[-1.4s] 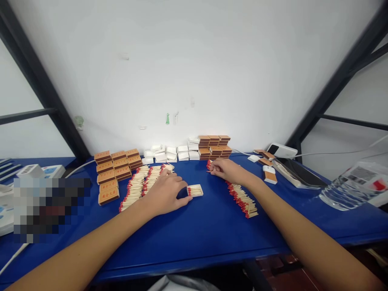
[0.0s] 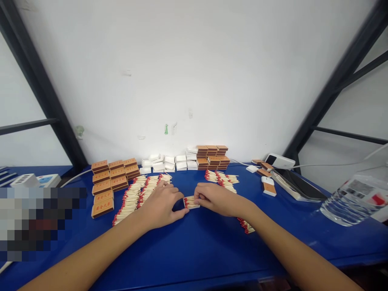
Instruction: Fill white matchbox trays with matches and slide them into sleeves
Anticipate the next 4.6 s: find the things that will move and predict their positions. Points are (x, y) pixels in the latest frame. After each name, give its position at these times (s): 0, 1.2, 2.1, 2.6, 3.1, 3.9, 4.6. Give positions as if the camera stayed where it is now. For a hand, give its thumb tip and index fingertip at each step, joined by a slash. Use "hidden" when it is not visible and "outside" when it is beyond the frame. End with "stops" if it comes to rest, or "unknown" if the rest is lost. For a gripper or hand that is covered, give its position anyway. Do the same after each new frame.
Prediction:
right hand: (196, 200)/(199, 204) (202, 185)/(203, 188) (211, 182)/(214, 185) (211, 181)/(213, 184) (208, 182)/(210, 185) (216, 180)/(217, 184) (216, 182)/(216, 184)

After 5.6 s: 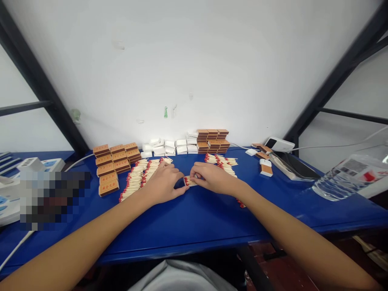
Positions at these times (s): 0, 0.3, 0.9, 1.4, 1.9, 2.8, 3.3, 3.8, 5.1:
small bunch of red-tipped matches: hidden hidden hidden (210, 162) (191, 174) (191, 177) (191, 179) hidden hidden
right hand: (192, 178)/(194, 180) (209, 160)/(208, 163) (211, 163)/(211, 164) (209, 163)/(212, 165) (193, 173)/(196, 175) (197, 175)/(199, 177) (194, 176)/(197, 179) (213, 162)/(216, 164) (213, 161)/(215, 164)

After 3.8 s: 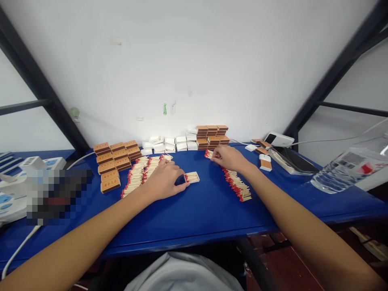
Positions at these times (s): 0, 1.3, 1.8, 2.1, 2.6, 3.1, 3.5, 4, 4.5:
small bunch of red-tipped matches: hidden hidden hidden hidden hidden (209, 160) (191, 174) (192, 175) hidden
right hand: (212, 158)/(215, 160) (213, 158)/(214, 161) (211, 159)/(213, 162) (211, 159)/(213, 163) (210, 160)/(212, 163) (209, 160)/(211, 163) (194, 171)/(197, 174) (196, 174)/(199, 174) (213, 157)/(213, 160)

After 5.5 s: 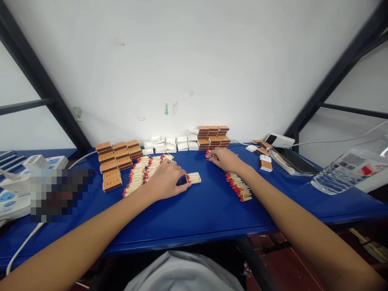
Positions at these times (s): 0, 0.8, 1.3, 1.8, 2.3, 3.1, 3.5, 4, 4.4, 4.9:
small bunch of red-tipped matches: hidden hidden hidden hidden (210, 159) (191, 175) (192, 175) (193, 176) hidden hidden
right hand: (211, 159)/(210, 159) (213, 158)/(212, 159) (212, 158)/(213, 161) (211, 159)/(212, 161) (211, 159)/(213, 162) (195, 176)/(196, 178) (196, 177)/(198, 178) (198, 171)/(202, 172) (224, 139)/(227, 143) (227, 137)/(232, 143)

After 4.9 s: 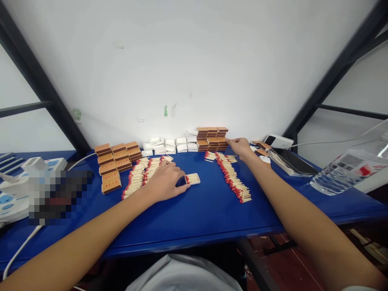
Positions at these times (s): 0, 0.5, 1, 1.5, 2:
white matchbox tray: (193, 179) (186, 161) (184, 159) (185, 160) (187, 160)
orange matchbox sleeve: (223, 140) (201, 151) (195, 153) stops
left hand: (189, 185)/(183, 181) (183, 167)/(177, 166) (181, 165)/(175, 165) (183, 167)/(175, 168) (184, 167)/(177, 166)
right hand: (226, 139)/(231, 144) (204, 147)/(211, 153) (197, 150)/(205, 158) (198, 150)/(203, 157) (198, 152)/(198, 151)

